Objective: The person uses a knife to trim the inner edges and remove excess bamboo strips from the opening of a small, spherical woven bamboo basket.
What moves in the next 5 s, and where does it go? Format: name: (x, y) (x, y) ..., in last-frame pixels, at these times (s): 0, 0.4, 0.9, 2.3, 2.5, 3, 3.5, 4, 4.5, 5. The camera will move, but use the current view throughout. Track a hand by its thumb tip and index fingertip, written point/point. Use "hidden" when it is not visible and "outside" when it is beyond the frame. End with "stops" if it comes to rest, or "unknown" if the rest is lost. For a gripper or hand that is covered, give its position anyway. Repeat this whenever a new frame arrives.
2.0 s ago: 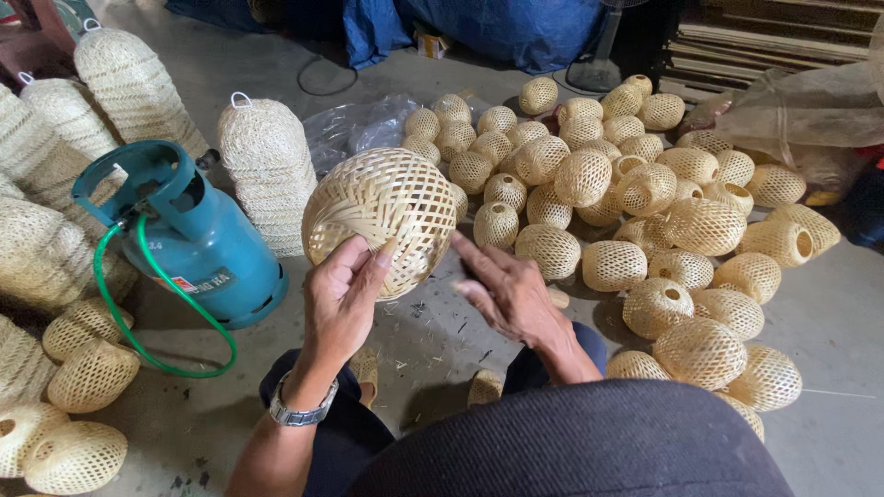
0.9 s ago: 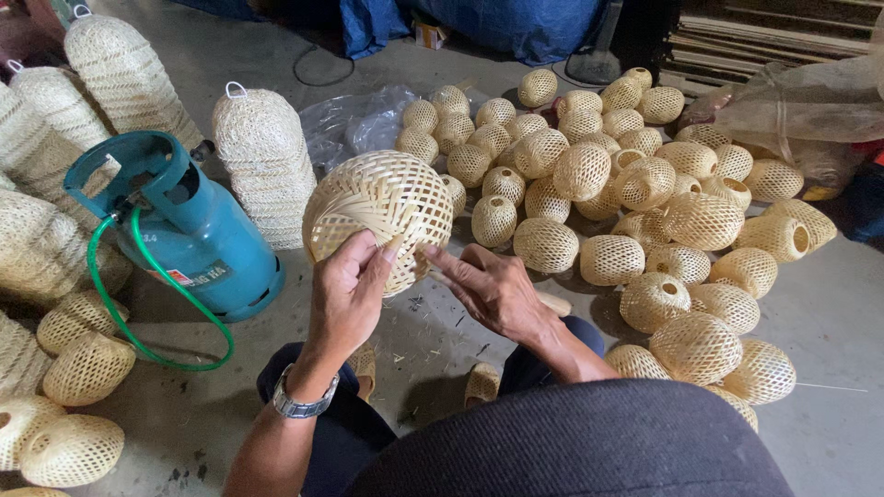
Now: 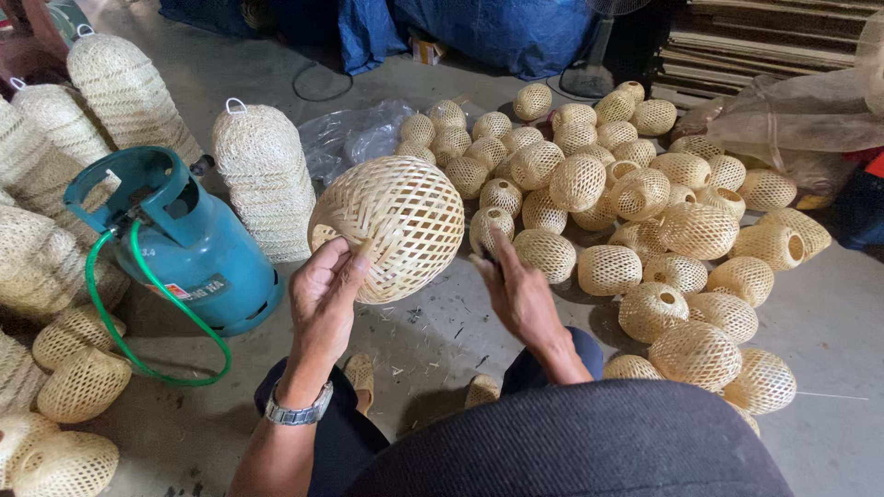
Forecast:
round woven bamboo basket: (387, 228) (389, 232) (387, 229) (422, 232) (423, 239) (420, 249) (415, 247) (405, 237) stops
wooden-handled knife: (503, 269) (489, 279) (466, 294) (512, 278) (513, 278) (512, 282) (512, 285) (487, 302) (477, 305) (477, 307)
left hand: (364, 256)/(373, 244) (364, 258)/(374, 247) (372, 261)/(382, 256) (389, 293)/(387, 257) (391, 301)/(390, 260) (398, 299)/(387, 261) (400, 297)/(385, 262) (404, 299)/(385, 259) (407, 304)/(381, 250) (403, 307)/(383, 247)
right hand: (480, 264)/(492, 225) (476, 263)/(474, 229) (429, 298)/(421, 257) (484, 270)/(496, 201) (486, 274)/(495, 206) (481, 285)/(491, 214) (478, 280)/(494, 213) (444, 298)/(444, 271) (437, 303)/(437, 275) (449, 306)/(440, 276)

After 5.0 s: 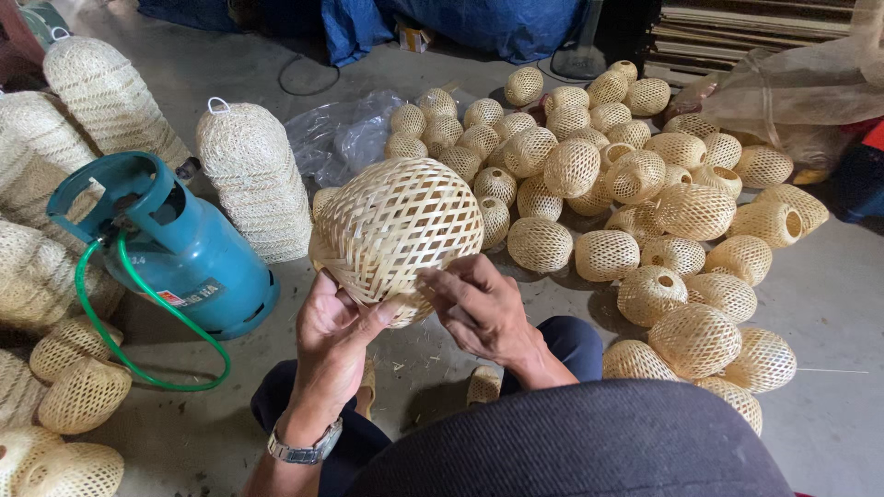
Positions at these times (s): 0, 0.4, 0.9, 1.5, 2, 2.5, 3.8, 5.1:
wooden-handled knife: (467, 304) (475, 301) (478, 291) (480, 294) (490, 291) (512, 283) (486, 310) (530, 297)
left hand: (390, 308)/(368, 247) (387, 304)/(370, 245) (386, 305)/(373, 246) (394, 311)/(390, 265) (394, 310)/(391, 260) (391, 314)/(387, 261) (388, 319)/(388, 267) (359, 297)/(368, 266)
right hand: (439, 303)/(427, 274) (432, 311)/(424, 267) (452, 286)/(463, 241) (451, 287)/(450, 248) (458, 280)/(457, 248) (456, 290)/(462, 251) (447, 293)/(442, 278) (489, 255)/(492, 200)

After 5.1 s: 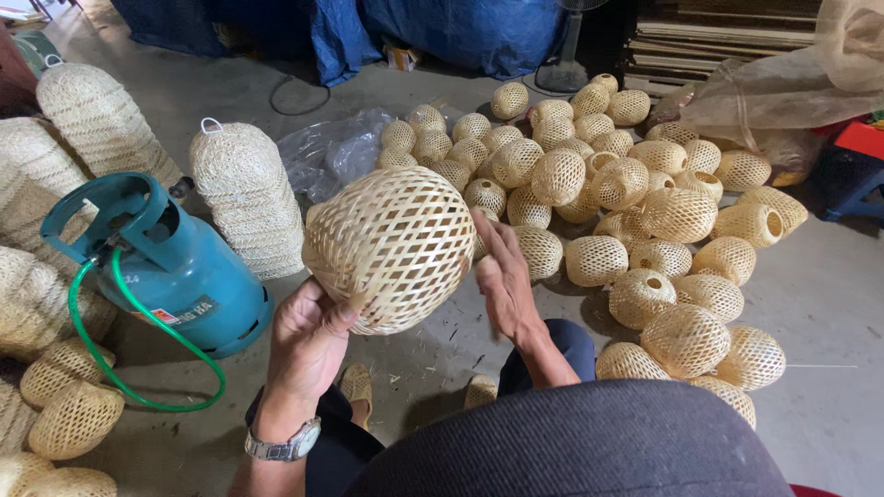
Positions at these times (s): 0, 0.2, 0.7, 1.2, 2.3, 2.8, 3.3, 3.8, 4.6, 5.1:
round woven bamboo basket: (389, 250) (367, 236) (346, 228) (347, 232) (372, 250) (349, 233) (338, 240) (345, 247) (377, 278) (385, 278)
wooden-handled knife: (516, 301) (522, 299) (505, 293) (506, 297) (530, 280) (467, 323) (464, 351) (483, 321) (515, 267) (516, 279)
left hand: (349, 308)/(357, 277) (349, 299)/(347, 265) (357, 304)/(352, 271) (359, 307)/(353, 274) (331, 299)/(334, 268) (351, 303)/(344, 284) (387, 315)/(373, 298) (360, 312)/(349, 286) (328, 305)/(341, 277) (341, 295)/(354, 273)
right hand: (475, 261)/(476, 209) (468, 280)/(464, 234) (434, 299)/(444, 225) (432, 300)/(425, 240) (493, 245)/(503, 205) (433, 287)/(434, 233) (431, 274)/(424, 239) (489, 247)/(492, 212) (445, 289)/(404, 274) (444, 300)/(422, 274)

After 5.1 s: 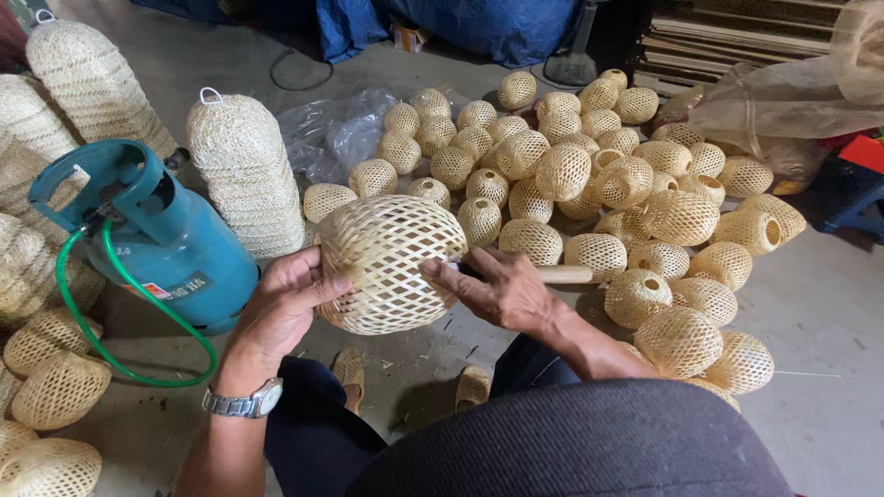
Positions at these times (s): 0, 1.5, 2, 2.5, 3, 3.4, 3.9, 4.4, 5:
round woven bamboo basket: (391, 264) (396, 232) (392, 235) (395, 239) (396, 241) (398, 246) (353, 217) (330, 209) (327, 212)
wooden-handled knife: (525, 272) (480, 278) (481, 277) (484, 278) (486, 279) (487, 279) (463, 332) (459, 325) (448, 327)
left hand: (346, 278)/(359, 256) (381, 297)/(380, 243) (379, 297)/(369, 248) (376, 302)/(369, 247) (377, 310)/(368, 255) (379, 308)/(377, 258) (376, 295)/(360, 262) (370, 306)/(349, 274) (369, 312)/(348, 274)
right hand: (449, 289)/(430, 262) (473, 245)/(453, 215) (469, 255)/(459, 203) (474, 259)/(463, 210) (476, 262)/(464, 213) (479, 255)/(462, 215) (416, 332)/(421, 279) (394, 341)/(402, 274) (389, 346)/(392, 280)

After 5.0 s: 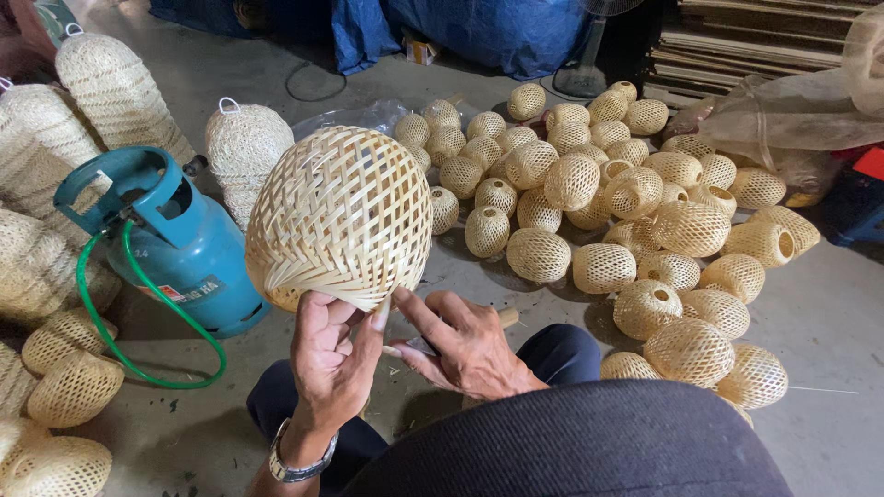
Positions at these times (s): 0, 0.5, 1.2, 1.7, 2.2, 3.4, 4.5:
round woven bamboo basket: (340, 220) (349, 221) (346, 222) (352, 231) (349, 233) (339, 229) (346, 242)
wooden-handled knife: (456, 335) (451, 339) (442, 342) (449, 343) (457, 314) (454, 319) (473, 299)
left hand: (378, 318)/(359, 281) (376, 315)/(345, 273) (376, 311)/(347, 274) (370, 307)/(341, 275) (380, 322)/(346, 283) (383, 311)/(353, 284) (383, 302)/(359, 281)
right hand: (397, 353)/(402, 287) (408, 349)/(393, 288) (408, 341)/(396, 281) (424, 336)/(407, 284) (407, 322)/(406, 285) (404, 326)/(395, 289) (410, 312)/(380, 277)

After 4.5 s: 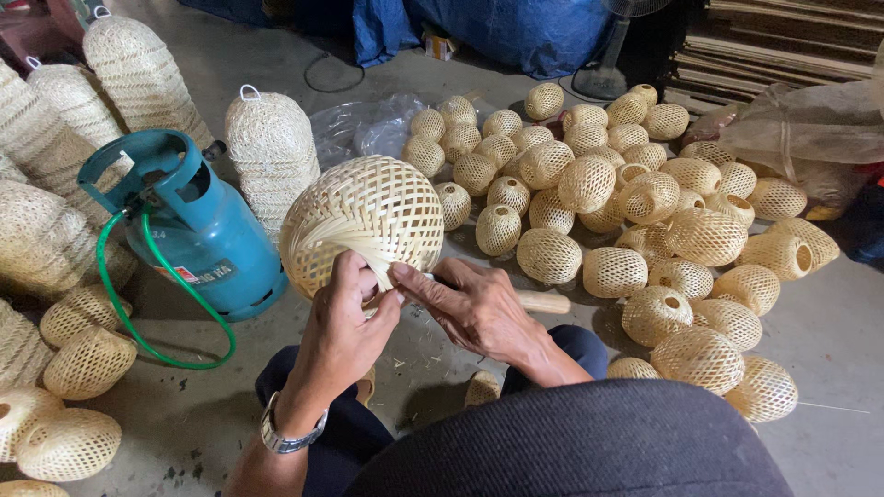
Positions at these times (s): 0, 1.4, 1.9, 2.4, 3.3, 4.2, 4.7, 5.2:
round woven bamboo basket: (362, 231) (397, 231) (389, 232) (389, 222) (397, 220) (410, 222) (355, 207) (364, 210)
wooden-handled knife: (486, 293) (476, 297) (494, 284) (509, 273) (489, 283) (480, 274) (483, 294) (450, 280)
left hand: (396, 292)/(373, 269) (394, 285)/(387, 244) (375, 282)/(383, 248) (394, 292)/(385, 256) (398, 279)/(396, 256) (418, 272)/(412, 244) (393, 256)/(378, 240) (393, 270)/(389, 246)
right hand: (422, 303)/(395, 266) (433, 311)/(434, 268) (425, 309)/(423, 265) (479, 237)/(486, 197) (476, 262)/(469, 211) (476, 252)/(467, 206) (462, 242)/(450, 222) (407, 281)/(410, 224)

